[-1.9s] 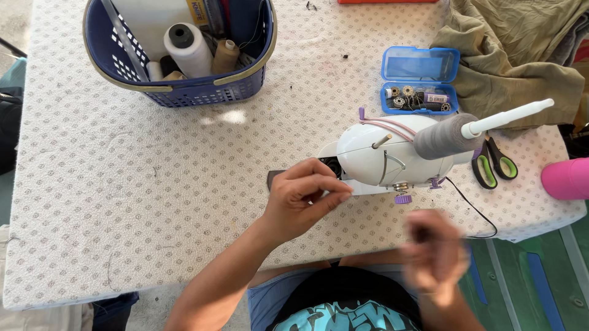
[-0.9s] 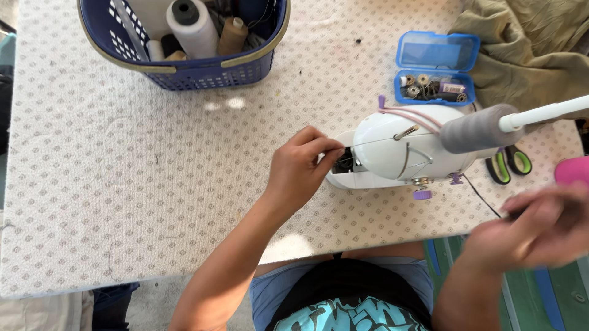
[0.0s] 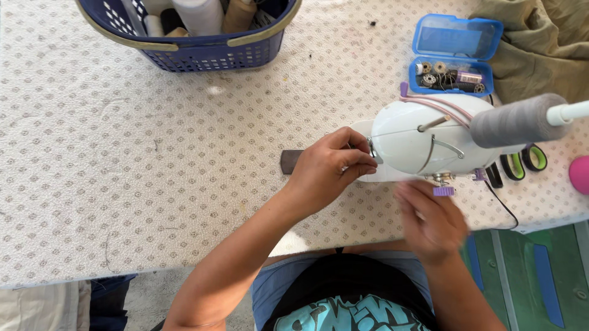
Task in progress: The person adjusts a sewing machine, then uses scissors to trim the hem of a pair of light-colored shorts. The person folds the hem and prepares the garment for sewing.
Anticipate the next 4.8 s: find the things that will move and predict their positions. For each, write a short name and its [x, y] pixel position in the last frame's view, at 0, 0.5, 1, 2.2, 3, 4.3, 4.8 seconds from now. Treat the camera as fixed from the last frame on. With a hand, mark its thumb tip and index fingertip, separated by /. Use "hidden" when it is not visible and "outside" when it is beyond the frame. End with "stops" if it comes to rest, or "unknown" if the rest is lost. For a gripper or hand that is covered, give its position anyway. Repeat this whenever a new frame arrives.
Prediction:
thin gray sewing thread: [376, 165] [375, 163] [366, 150] [364, 143] [364, 140] [392, 204] [371, 152]
left hand: [371, 173]/[371, 165] [370, 170]/[370, 160] [365, 153]/[363, 146] [361, 150]/[356, 143] [358, 146]/[359, 140] [387, 194]/[390, 177] [369, 164]/[365, 155]
right hand: [400, 190]/[407, 187] [378, 163]/[381, 158] [383, 161]/[388, 150] [375, 150]/[384, 143] [386, 153]/[389, 144] [391, 237]/[392, 232] [373, 253]/[373, 241]

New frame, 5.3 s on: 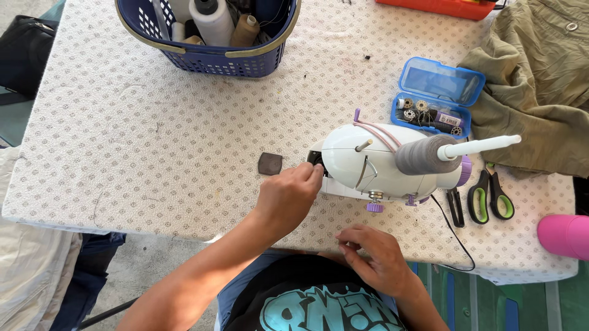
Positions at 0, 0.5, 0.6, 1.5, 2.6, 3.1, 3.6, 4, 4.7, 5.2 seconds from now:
metal bobbin with gray thread: hidden hidden hidden hidden [425, 109] [436, 106] [484, 121] [482, 217] [481, 246] [405, 236]
thin gray sewing thread: [322, 166] [339, 125] [340, 126] hidden hidden hidden hidden hidden hidden hidden
left hand: [311, 182]/[314, 172] [338, 135]/[340, 131] [339, 131]/[341, 127] [339, 107]/[335, 105] [433, 96]/[424, 97] [446, 90]/[443, 87] [390, 73]/[397, 63] [327, 159]/[332, 160] [408, 274]/[410, 272] [310, 249]/[295, 241]
right hand: [343, 248]/[341, 237] [366, 240]/[366, 231] [380, 238]/[379, 228] [480, 117]/[482, 112] [448, 108]/[449, 103] [450, 103]/[455, 88] [504, 121]/[514, 106] [494, 225]/[506, 210] [503, 262]/[499, 252] [418, 246]/[413, 233]

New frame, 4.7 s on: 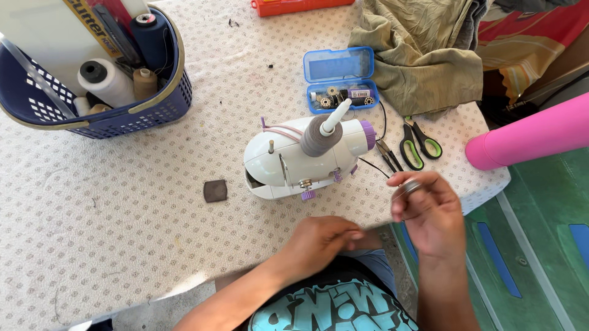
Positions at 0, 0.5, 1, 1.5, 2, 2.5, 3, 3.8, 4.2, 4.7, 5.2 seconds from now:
white and purple mini sewing machine: [302, 157] [302, 157] [302, 157] [302, 157] [302, 157] [302, 157] [302, 157] [318, 153] stops
dark translucent bobbin cover plate: [215, 190] [215, 190] [215, 190] [215, 190] [215, 190] [215, 190] [220, 188] [255, 178] stops
metal bobbin with gray thread: [410, 187] [351, 205] [274, 225] [260, 182] [264, 176] stops
left hand: [356, 236]/[359, 234] [263, 251]/[248, 250] [269, 234]/[273, 218] [256, 191]/[255, 182] [255, 180]/[256, 173] [250, 188]/[257, 176] [217, 187]/[206, 168] [245, 174]/[246, 166] stops
right hand: [420, 193]/[414, 185] [356, 208]/[349, 199] [280, 222]/[276, 222] [275, 196]/[273, 189] [276, 187]/[269, 170] [283, 234]/[281, 227] [346, 199]/[350, 195] [377, 158]/[367, 138] [377, 158]/[364, 141] stops

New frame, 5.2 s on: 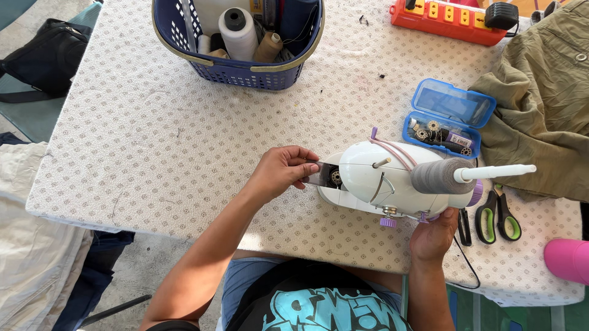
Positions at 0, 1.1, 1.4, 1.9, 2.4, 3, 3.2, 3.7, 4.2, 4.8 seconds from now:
dark translucent bobbin cover plate: [318, 174] [331, 176] [326, 179] [322, 173] stops
thin gray sewing thread: hidden hidden hidden hidden hidden hidden hidden hidden [343, 136] [280, 171]
left hand: [316, 167]/[318, 162] [336, 168]/[330, 131] [330, 169]/[323, 134] [323, 159]/[331, 142] [337, 215]/[318, 214] [349, 148]/[373, 121] [340, 161]/[357, 145] [355, 154]/[363, 145] [339, 136]/[338, 136] [277, 173]/[277, 172]
right hand: [454, 213]/[443, 186] [450, 212]/[429, 191] [451, 213]/[424, 189] [484, 159]/[457, 162] [484, 156]/[455, 165] [486, 154]/[456, 166] [487, 155]/[458, 166] [535, 200]/[495, 177] [430, 247]/[418, 225] [457, 244]/[442, 223]

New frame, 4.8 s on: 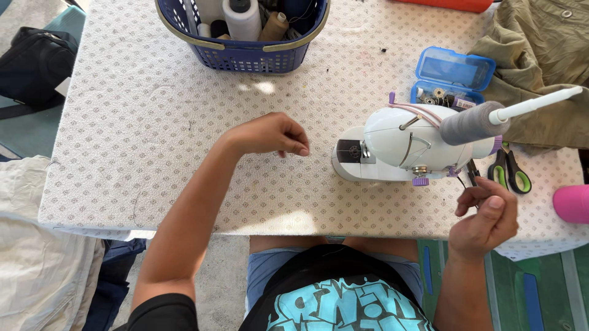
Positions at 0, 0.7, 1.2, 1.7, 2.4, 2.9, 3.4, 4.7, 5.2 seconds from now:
thin gray sewing thread: [310, 152] [295, 125] [317, 143] [311, 148] [274, 132] [281, 139] [311, 132] [326, 132] [328, 132]
left hand: [308, 153]/[306, 153] [292, 126]/[296, 127] [315, 144]/[314, 145] [308, 148]/[307, 147] [270, 132]/[270, 132] [277, 142]/[276, 140] [311, 133]/[305, 132] [325, 135]/[320, 133] [327, 135]/[323, 133]
right hand: [499, 200]/[477, 184] [441, 211]/[427, 198] [519, 176]/[517, 172] [406, 160]/[416, 162] [565, 131]/[573, 120] [515, 115]/[480, 131] [504, 153]/[496, 134] [504, 156]/[498, 136] [494, 158]/[507, 140]

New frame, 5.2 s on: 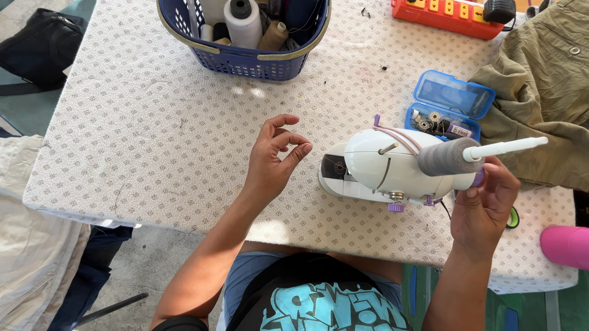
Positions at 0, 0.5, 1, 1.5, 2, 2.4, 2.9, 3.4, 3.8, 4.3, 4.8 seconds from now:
black thread snips: [462, 208] [462, 208] [462, 208] [462, 208] [488, 206] [434, 239] [388, 199] [390, 197] [391, 195] [377, 193] [336, 218]
thin gray sewing thread: [313, 146] [317, 145] [320, 145] [283, 133] [285, 130] [309, 167] [317, 185] [317, 187] [314, 185] [303, 170] hidden
left hand: [311, 149]/[308, 147] [316, 148]/[313, 146] [317, 148]/[314, 147] [278, 132]/[280, 135] [278, 129]/[287, 133] [303, 167]/[310, 174] [309, 184]/[317, 192] [310, 186]/[317, 194] [308, 183]/[315, 190] [296, 170]/[303, 173] [329, 181]/[318, 166]
right hand: [474, 190]/[489, 172] [489, 184]/[470, 163] [480, 184]/[480, 159] [486, 191]/[495, 189] [474, 211]/[489, 203] [416, 256]/[416, 227] [370, 208]/[376, 193] [367, 202]/[369, 197] [368, 201]/[372, 195] [364, 209]/[364, 193] [330, 232]/[330, 211]

